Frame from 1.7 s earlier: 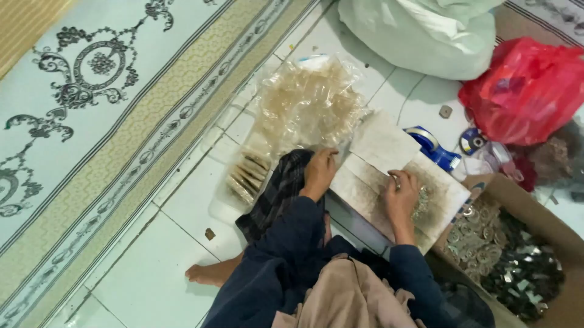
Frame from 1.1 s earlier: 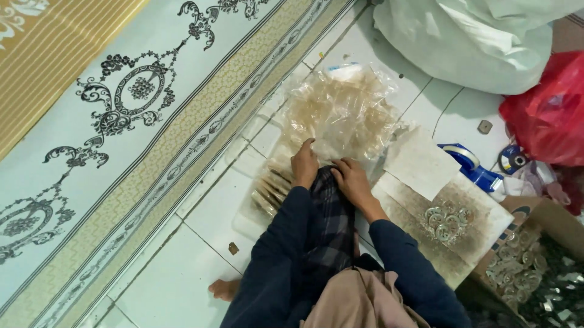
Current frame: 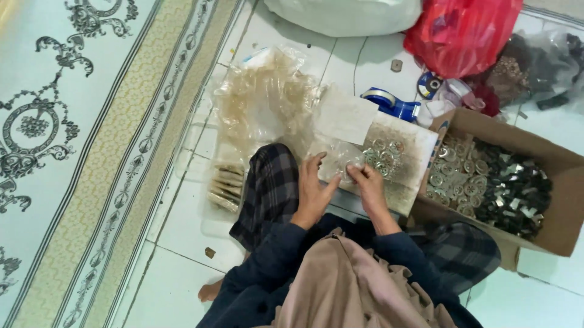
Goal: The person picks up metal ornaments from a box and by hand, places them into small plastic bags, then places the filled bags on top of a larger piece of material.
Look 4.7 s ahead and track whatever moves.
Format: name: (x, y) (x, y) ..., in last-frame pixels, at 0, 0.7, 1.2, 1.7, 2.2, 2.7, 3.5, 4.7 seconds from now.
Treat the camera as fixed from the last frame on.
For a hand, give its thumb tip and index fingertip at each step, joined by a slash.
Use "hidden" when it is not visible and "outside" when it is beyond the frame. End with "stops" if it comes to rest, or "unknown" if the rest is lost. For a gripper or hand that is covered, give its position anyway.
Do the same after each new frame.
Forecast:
small clear plastic bag: (336, 160) (356, 165) (350, 156) (352, 156) (361, 150) (368, 148) (363, 142) (369, 155)
round silver metal ornament: hidden (387, 166) (387, 169) (387, 165) (381, 148) (378, 146) (368, 142) hidden
round silver metal ornament: hidden hidden hidden hidden hidden (377, 163) (371, 161) (367, 153)
left hand: (340, 175)/(324, 153) (347, 167)/(353, 152) (352, 158)/(355, 153) (364, 159)/(365, 154) (364, 149)/(366, 145) (365, 140)/(366, 136) (349, 136)/(352, 133) (363, 144)/(366, 138)
right hand: (348, 167)/(351, 174) (383, 170)/(393, 161) (389, 170)/(395, 169) (392, 166)/(396, 161) (389, 150)/(390, 139) (386, 146)/(390, 125) (367, 166)/(374, 153) (383, 147)/(378, 146)

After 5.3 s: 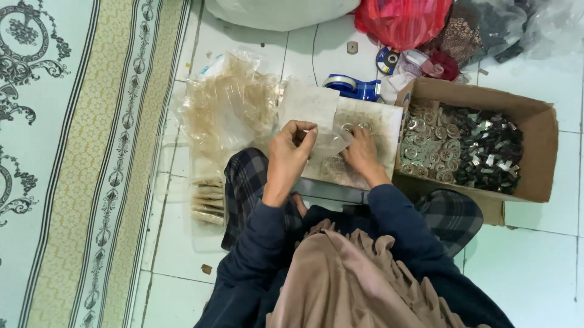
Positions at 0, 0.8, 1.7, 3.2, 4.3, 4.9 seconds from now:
left hand: (311, 131)/(314, 128) (316, 134)/(319, 131) (329, 134)/(330, 127) (325, 131)/(325, 127) (327, 135)/(328, 131) (330, 132)/(332, 129)
right hand: (341, 147)/(345, 135) (338, 144)/(342, 134) (337, 151)/(345, 135) (348, 156)/(351, 141) (347, 155)/(350, 146) (351, 168)/(352, 160)

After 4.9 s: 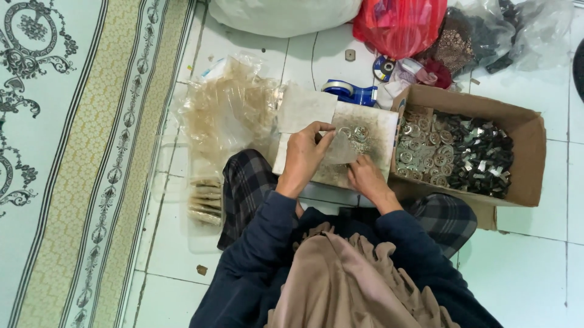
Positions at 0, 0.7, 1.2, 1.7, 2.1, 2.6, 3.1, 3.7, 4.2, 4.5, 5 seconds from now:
small clear plastic bag: (338, 149) (329, 141) (332, 146) (330, 143) (323, 145) (330, 142) (324, 139) (325, 142) (350, 139) (335, 137) (354, 137)
round silver metal ornament: (360, 133) (360, 133) (363, 134) (334, 131) hidden hidden hidden hidden hidden hidden hidden
round silver metal ornament: (345, 133) (345, 133) (345, 133) (345, 133) (346, 134) (359, 124) hidden hidden hidden hidden hidden
left hand: (329, 132)/(331, 129) (316, 122)/(318, 121) (323, 130)/(325, 128) (321, 124)/(322, 123) (316, 123)/(318, 122) (321, 125)/(322, 122) (316, 120)/(316, 117) (308, 163)/(314, 129) (366, 188)/(367, 152) (345, 151)/(347, 147) (353, 175)/(352, 165)
right hand: (349, 171)/(350, 163) (364, 123)/(363, 112) (364, 138)/(364, 131) (341, 132)/(336, 119) (344, 139)/(346, 125) (360, 123)/(370, 115) (353, 130)/(344, 118) (345, 144)/(349, 142) (353, 114)/(363, 97) (356, 134)/(382, 94) (359, 149)/(362, 141)

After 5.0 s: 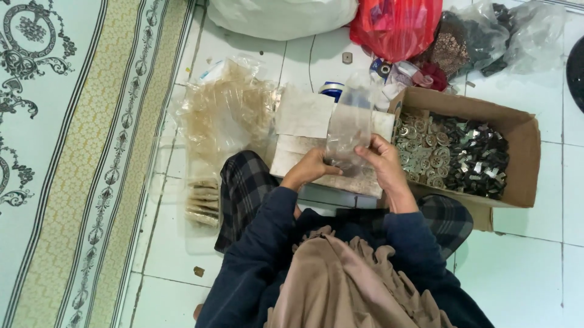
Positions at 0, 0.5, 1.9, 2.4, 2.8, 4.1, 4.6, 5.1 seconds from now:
small clear plastic bag: (349, 137) (349, 165) (342, 168) (340, 168) (344, 161) (342, 158) (344, 151) (346, 152)
left hand: (347, 174)/(347, 164) (329, 143)/(341, 143) (327, 186)/(342, 178) (327, 198)/(336, 183) (334, 190)/(338, 181) (322, 170)/(320, 153) (335, 179)/(336, 165) (337, 172)/(336, 169)
right hand: (353, 148)/(357, 140) (356, 163)/(353, 153) (347, 195)/(344, 180) (341, 202)/(341, 187) (365, 196)/(367, 185) (349, 164)/(359, 150) (346, 161)/(349, 154) (347, 172)/(347, 167)

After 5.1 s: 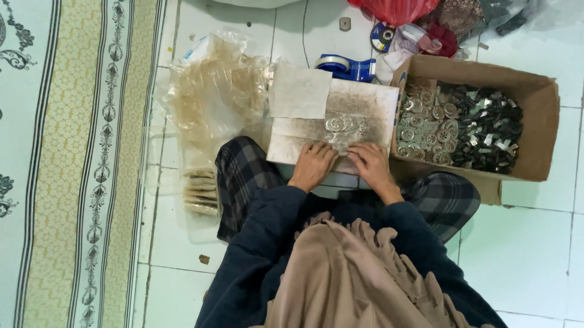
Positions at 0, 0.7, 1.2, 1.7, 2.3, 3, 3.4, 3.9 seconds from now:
left hand: (337, 155)/(336, 152) (338, 147)/(339, 146) (333, 147)/(333, 143) (329, 143)/(333, 139) (332, 138)/(334, 134) (330, 135)/(332, 136) stops
right hand: (348, 155)/(347, 149) (355, 146)/(351, 145) (355, 141)/(359, 142) (352, 141)/(356, 138) (351, 133)/(359, 135) (371, 67)/(370, 65) (364, 71)/(366, 70) (373, 64)/(369, 64)

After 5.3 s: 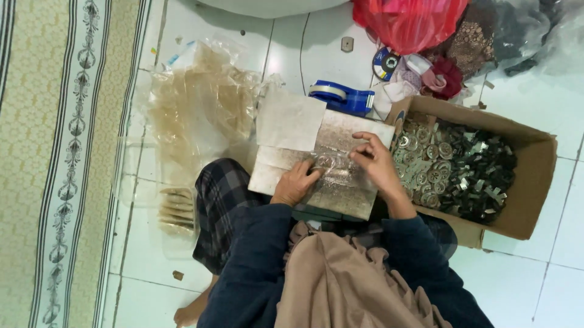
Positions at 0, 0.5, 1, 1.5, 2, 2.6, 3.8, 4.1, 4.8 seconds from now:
small clear plastic bag: (332, 164) (325, 161) (328, 165) (287, 182) (168, 238) (175, 237) stops
strip of clear tape: (351, 146) (331, 163) (329, 169) hidden hidden hidden hidden hidden hidden
left hand: (319, 173)/(314, 176) (318, 176)/(314, 178) (316, 177)/(315, 179) (278, 185)/(286, 179) (127, 252)/(128, 241) (164, 242)/(158, 234) (296, 152)/(284, 132) (296, 151)/(284, 131) (391, 164)/(398, 151)
right hand: (351, 155)/(354, 134) (332, 171)/(336, 151) (333, 172)/(352, 138) (279, 201)/(284, 189) (170, 239)/(169, 235) (169, 247)/(162, 246) (300, 163)/(305, 140) (318, 171)/(321, 153) (416, 167)/(418, 153)

